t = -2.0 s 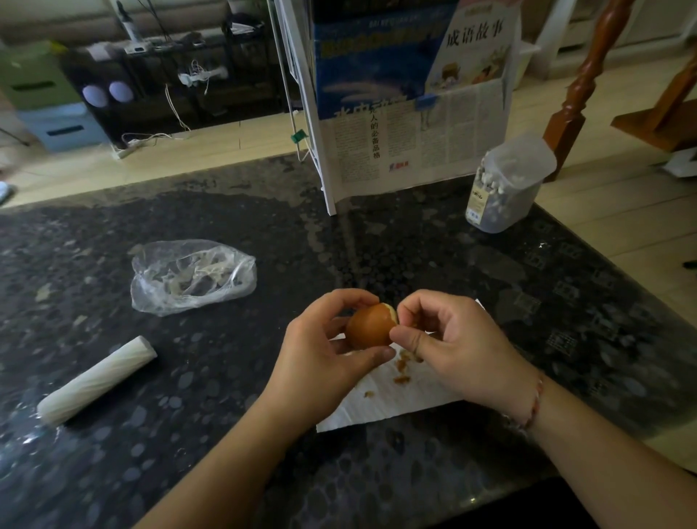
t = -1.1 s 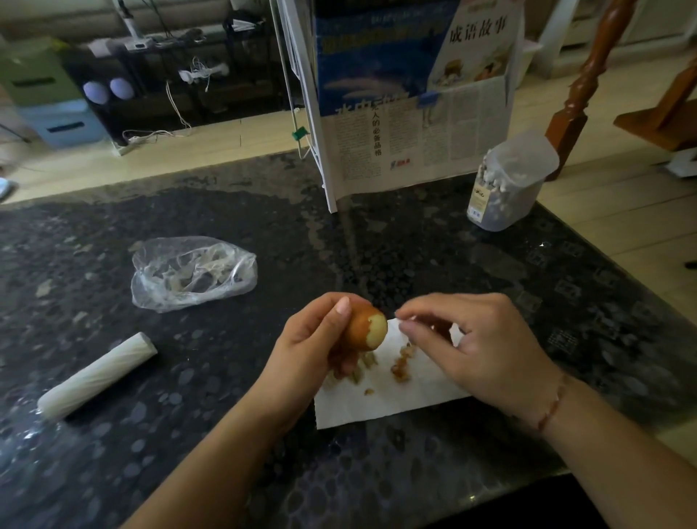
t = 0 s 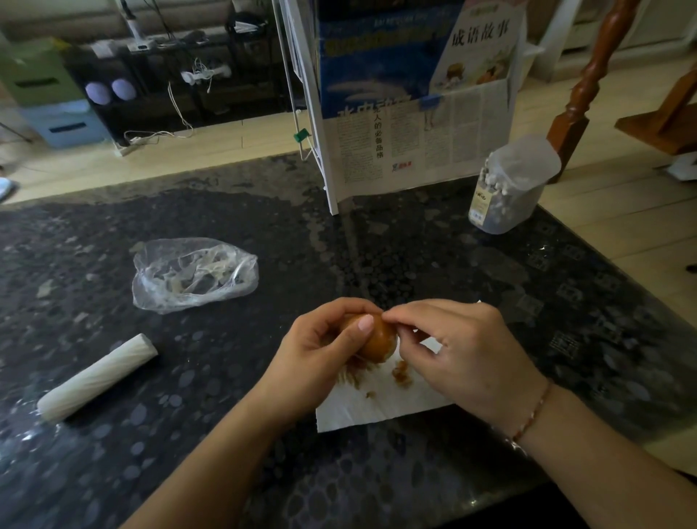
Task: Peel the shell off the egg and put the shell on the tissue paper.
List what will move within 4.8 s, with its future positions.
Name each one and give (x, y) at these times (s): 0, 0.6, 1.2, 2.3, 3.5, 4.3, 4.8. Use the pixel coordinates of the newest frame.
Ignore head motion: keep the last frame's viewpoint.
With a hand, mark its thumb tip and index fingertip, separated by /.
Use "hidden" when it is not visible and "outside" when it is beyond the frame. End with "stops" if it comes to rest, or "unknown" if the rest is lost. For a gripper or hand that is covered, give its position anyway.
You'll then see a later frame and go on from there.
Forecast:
brown boiled egg: (372, 338) (374, 341) (372, 339) (361, 332) (362, 327) (364, 319) (351, 315)
left hand: (371, 318)/(387, 312) (367, 317)/(388, 314) (364, 313)/(387, 312) (345, 329)/(373, 305) (356, 322)/(373, 297) (351, 316)/(370, 297) (333, 298)/(374, 311)
right hand: (396, 331)/(381, 313) (400, 335)/(381, 312) (399, 334)/(382, 311) (380, 326)/(376, 323) (401, 344)/(385, 340) (411, 362)/(398, 365) (408, 352)/(392, 349)

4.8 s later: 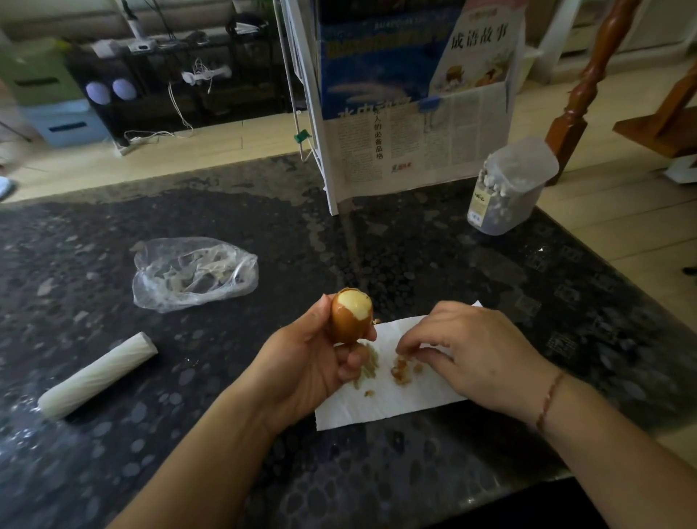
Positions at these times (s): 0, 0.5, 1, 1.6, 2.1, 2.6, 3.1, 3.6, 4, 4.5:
brown boiled egg: (351, 314) (355, 314) (376, 325) (381, 334) (379, 338) (379, 337) (361, 314) (370, 317) (392, 304) (376, 309)
left hand: (333, 297)/(373, 310) (337, 289)/(380, 312) (366, 321)/(394, 316) (374, 322)/(388, 327) (368, 306)/(400, 346) (369, 297)/(404, 344) (345, 292)/(384, 335) (354, 284)/(395, 339) (367, 308)/(397, 303) (367, 312)/(374, 278)
right hand: (407, 351)/(391, 348) (421, 334)/(406, 330) (412, 318)/(401, 309) (404, 323)/(387, 313) (404, 322)/(389, 303) (408, 319)/(392, 312) (418, 320)/(401, 320) (387, 346)/(385, 277) (382, 332)/(395, 281) (404, 313)/(400, 288)

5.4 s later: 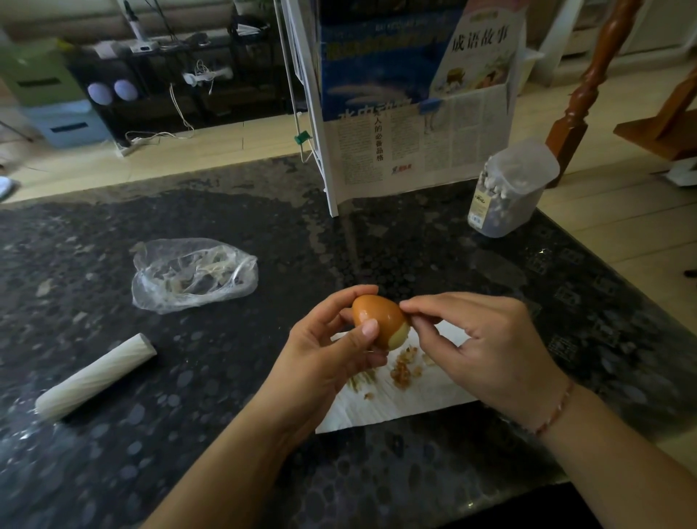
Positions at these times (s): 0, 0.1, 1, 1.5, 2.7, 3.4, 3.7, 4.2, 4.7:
brown boiled egg: (381, 322) (381, 322) (383, 326) (386, 326) (368, 330) (379, 333) (382, 332) (365, 329) (372, 327)
left hand: (379, 327)/(383, 291) (379, 327)/(383, 291) (384, 325)/(387, 292) (383, 329)/(388, 292) (372, 339)/(374, 303) (402, 362)/(397, 303) (403, 361)/(397, 306) (392, 350)/(378, 309) (402, 344)/(391, 297)
right hand: (413, 320)/(403, 301) (412, 324)/(400, 299) (412, 336)/(401, 302) (415, 324)/(403, 301) (412, 343)/(399, 339) (404, 343)/(389, 300) (410, 336)/(390, 307) (418, 325)/(406, 320) (393, 331)/(389, 310)

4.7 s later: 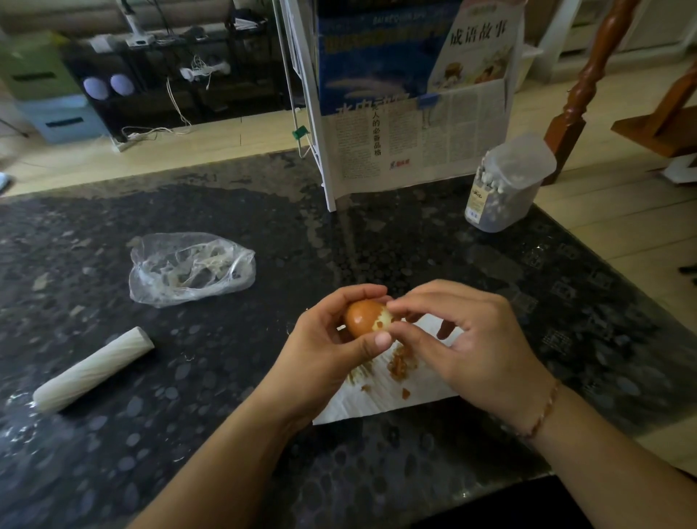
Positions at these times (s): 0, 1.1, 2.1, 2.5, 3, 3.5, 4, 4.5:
brown boiled egg: (368, 320) (362, 314) (372, 331) (376, 333) (377, 321) (381, 322) (373, 321) (377, 326)
left hand: (398, 336)/(387, 289) (354, 307)/(377, 297) (365, 307)/(397, 323) (373, 309)/(396, 332) (364, 312)/(398, 328) (364, 307)/(393, 312) (356, 303)/(390, 311) (359, 309)/(389, 314)
right hand: (390, 323)/(386, 302) (392, 358)/(417, 355) (399, 320)/(381, 298) (400, 319)/(385, 309) (406, 315)/(393, 311) (402, 320)/(389, 293) (399, 324)/(386, 299) (401, 321)/(387, 301)

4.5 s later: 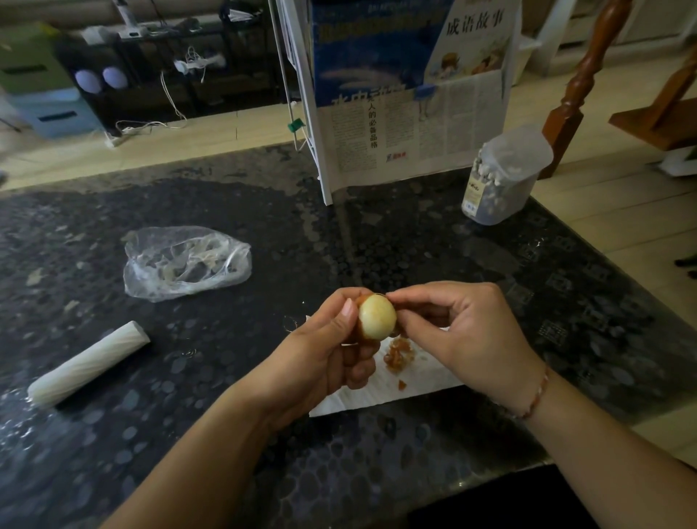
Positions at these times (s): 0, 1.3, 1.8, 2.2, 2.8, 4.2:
brown boiled egg: (374, 317) (382, 299) (372, 301) (378, 306) (382, 317) (374, 316)
left hand: (355, 301)/(385, 306) (371, 312)/(393, 301) (371, 321)/(373, 292) (377, 328)/(371, 293) (386, 345)/(377, 301) (362, 327)/(380, 304)
right hand: (397, 313)/(383, 292) (380, 321)/(381, 269) (393, 308)/(388, 284) (401, 311)/(388, 279) (400, 312)/(387, 289) (418, 306)/(403, 302)

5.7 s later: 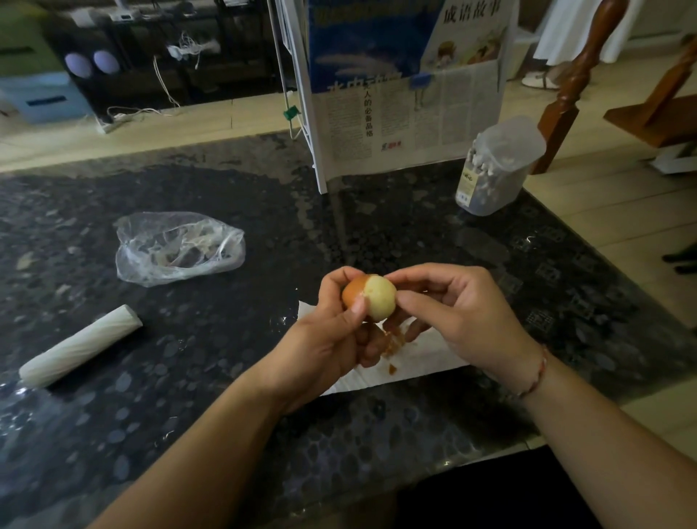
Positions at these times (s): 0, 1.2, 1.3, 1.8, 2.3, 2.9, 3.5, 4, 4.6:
brown boiled egg: (369, 298) (381, 307) (383, 309) (379, 311) (370, 305) (372, 313) (353, 289) (360, 295) (369, 298)
left hand: (366, 305)/(370, 281) (363, 289)/(387, 299) (365, 292)/(388, 302) (359, 281)/(393, 305) (347, 272)/(393, 320) (348, 268)/(397, 328) (333, 275)/(378, 304) (340, 265)/(382, 305) (367, 298)/(390, 320)
right hand: (394, 295)/(380, 280) (392, 305)/(379, 286) (391, 306)/(379, 288) (399, 302)/(382, 291) (390, 300)/(383, 284) (389, 298)/(378, 285) (393, 303)/(384, 303) (380, 300)/(372, 278) (379, 304)/(387, 297)

